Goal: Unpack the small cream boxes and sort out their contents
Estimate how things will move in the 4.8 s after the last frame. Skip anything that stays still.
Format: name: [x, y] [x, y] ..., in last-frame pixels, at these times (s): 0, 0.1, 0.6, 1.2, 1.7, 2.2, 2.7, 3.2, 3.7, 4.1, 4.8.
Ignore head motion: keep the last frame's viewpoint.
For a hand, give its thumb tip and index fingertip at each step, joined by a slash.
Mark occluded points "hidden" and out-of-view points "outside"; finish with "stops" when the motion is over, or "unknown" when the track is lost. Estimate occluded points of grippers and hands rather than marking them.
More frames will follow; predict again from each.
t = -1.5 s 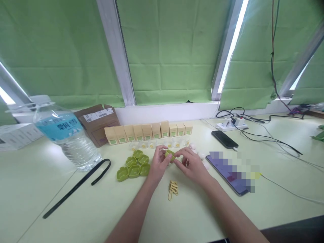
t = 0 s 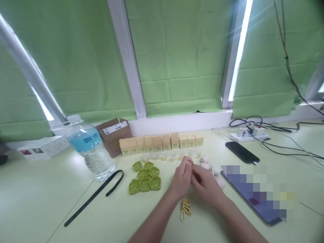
small cream cardboard box: [183, 140] [183, 140] [182, 141] [184, 132] [180, 168] [179, 165] [185, 165] [185, 162] [189, 165] [188, 165] [182, 166]
left hand: [193, 162]/[195, 168] [190, 162]/[194, 171] [186, 168]/[186, 178] [185, 167]/[186, 174] [171, 158]/[179, 158] [173, 157]/[173, 154] [177, 159]/[176, 163] [176, 160]/[175, 153] [186, 166]/[185, 158] [185, 168]/[185, 159] [168, 159]/[171, 155]
right hand: [190, 173]/[189, 179] [191, 172]/[190, 178] [187, 142]/[184, 137] [184, 134]/[182, 124] [180, 165]/[181, 152] [186, 165]/[185, 157] [182, 172]/[185, 148] [184, 167]/[188, 149] [193, 159]/[190, 154] [192, 160]/[189, 157] [189, 163]/[186, 158]

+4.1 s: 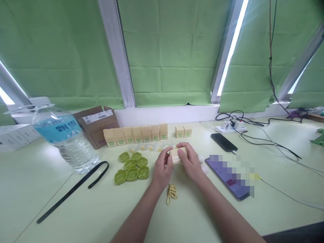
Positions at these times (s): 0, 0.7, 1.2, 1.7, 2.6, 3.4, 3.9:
small cream cardboard box: [176, 155] [170, 156] [169, 160] [170, 161] [173, 155] [174, 159] [175, 160]
left hand: [173, 157]/[174, 149] [156, 149]/[159, 146] [155, 148]/[158, 156] [162, 149]/[166, 148] [175, 158]/[171, 147] [171, 155]/[168, 144] [169, 155]/[169, 145]
right hand: [180, 150]/[177, 147] [177, 152]/[174, 149] [170, 165]/[166, 153] [173, 162]/[167, 155] [178, 156]/[169, 152] [177, 156]/[170, 150] [182, 154]/[173, 152]

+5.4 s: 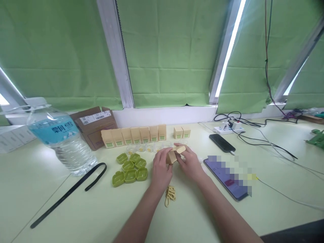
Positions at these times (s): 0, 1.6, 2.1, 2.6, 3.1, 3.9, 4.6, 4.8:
small cream cardboard box: [174, 156] [167, 155] [167, 155] [171, 158] [168, 157] [162, 149] [170, 160] [171, 161]
left hand: [168, 164]/[172, 150] [170, 159]/[164, 147] [167, 159]/[165, 146] [165, 163]/[171, 149] [167, 161]/[168, 148] [167, 155]/[156, 146] [168, 154]/[164, 152] [170, 154]/[162, 150]
right hand: [177, 155]/[173, 154] [185, 149]/[179, 149] [172, 164]/[168, 162] [170, 164]/[177, 174] [172, 162]/[173, 168] [184, 152]/[179, 155] [180, 152]/[180, 154] [181, 151]/[181, 153]

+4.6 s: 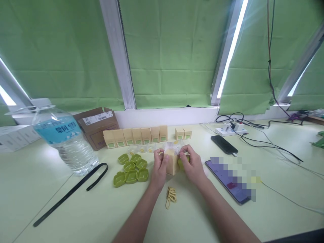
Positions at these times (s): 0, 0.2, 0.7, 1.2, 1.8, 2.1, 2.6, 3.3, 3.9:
small cream cardboard box: [171, 161] [172, 162] [168, 158] [168, 138] [175, 123] [174, 129] [172, 132] stops
clear plastic cover: hidden hidden hidden [185, 144] hidden hidden hidden [177, 154] [161, 147]
left hand: [169, 155]/[165, 153] [170, 155]/[163, 151] [170, 154]/[160, 149] [165, 137]/[160, 138] [172, 118]/[172, 118] [171, 125]/[170, 126] [171, 124]/[171, 122] [170, 153]/[171, 153] [164, 147]/[159, 150]
right hand: [181, 153]/[181, 155] [182, 152]/[182, 154] [179, 154]/[179, 156] [187, 150]/[185, 153] [179, 160]/[178, 161] [179, 161]/[178, 161] [178, 157]/[177, 158] [179, 155]/[175, 152] [177, 157]/[176, 159]

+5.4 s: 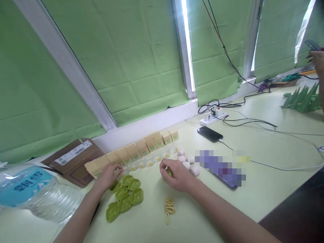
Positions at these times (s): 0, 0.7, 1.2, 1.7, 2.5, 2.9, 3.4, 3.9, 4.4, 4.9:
green plastic cup-shaped base: [169, 172] [170, 169] [168, 174] [158, 170] [154, 170] [152, 168] [155, 169] [157, 173] [156, 173] [155, 171]
clear plastic cover: [125, 170] [120, 173] [114, 176] stops
pale pink rounded toy: hidden hidden hidden [163, 169] [159, 168] [158, 167] [160, 167] [157, 167] stops
left hand: [123, 169]/[122, 171] [135, 155]/[136, 158] [165, 170]/[170, 165] [155, 168]/[160, 166] [154, 166]/[156, 163] [154, 167]/[153, 162] [154, 166]/[155, 163] [151, 166]/[156, 163] [150, 166]/[152, 164] [152, 167]/[152, 164]
right hand: [163, 171]/[163, 174] [163, 168]/[163, 169] [167, 162]/[163, 159] [163, 165]/[162, 158] [162, 172]/[158, 164] [159, 171]/[157, 160] [160, 171]/[157, 162] [161, 167]/[156, 164] [161, 169]/[161, 167] [164, 167]/[163, 167]

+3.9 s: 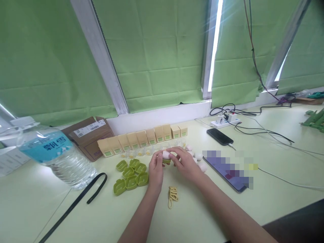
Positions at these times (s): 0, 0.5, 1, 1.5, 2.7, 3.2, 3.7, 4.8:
right hand: [171, 155]/[166, 152] [170, 158]/[170, 156] [172, 156]/[172, 157] [173, 156]/[173, 157] stops

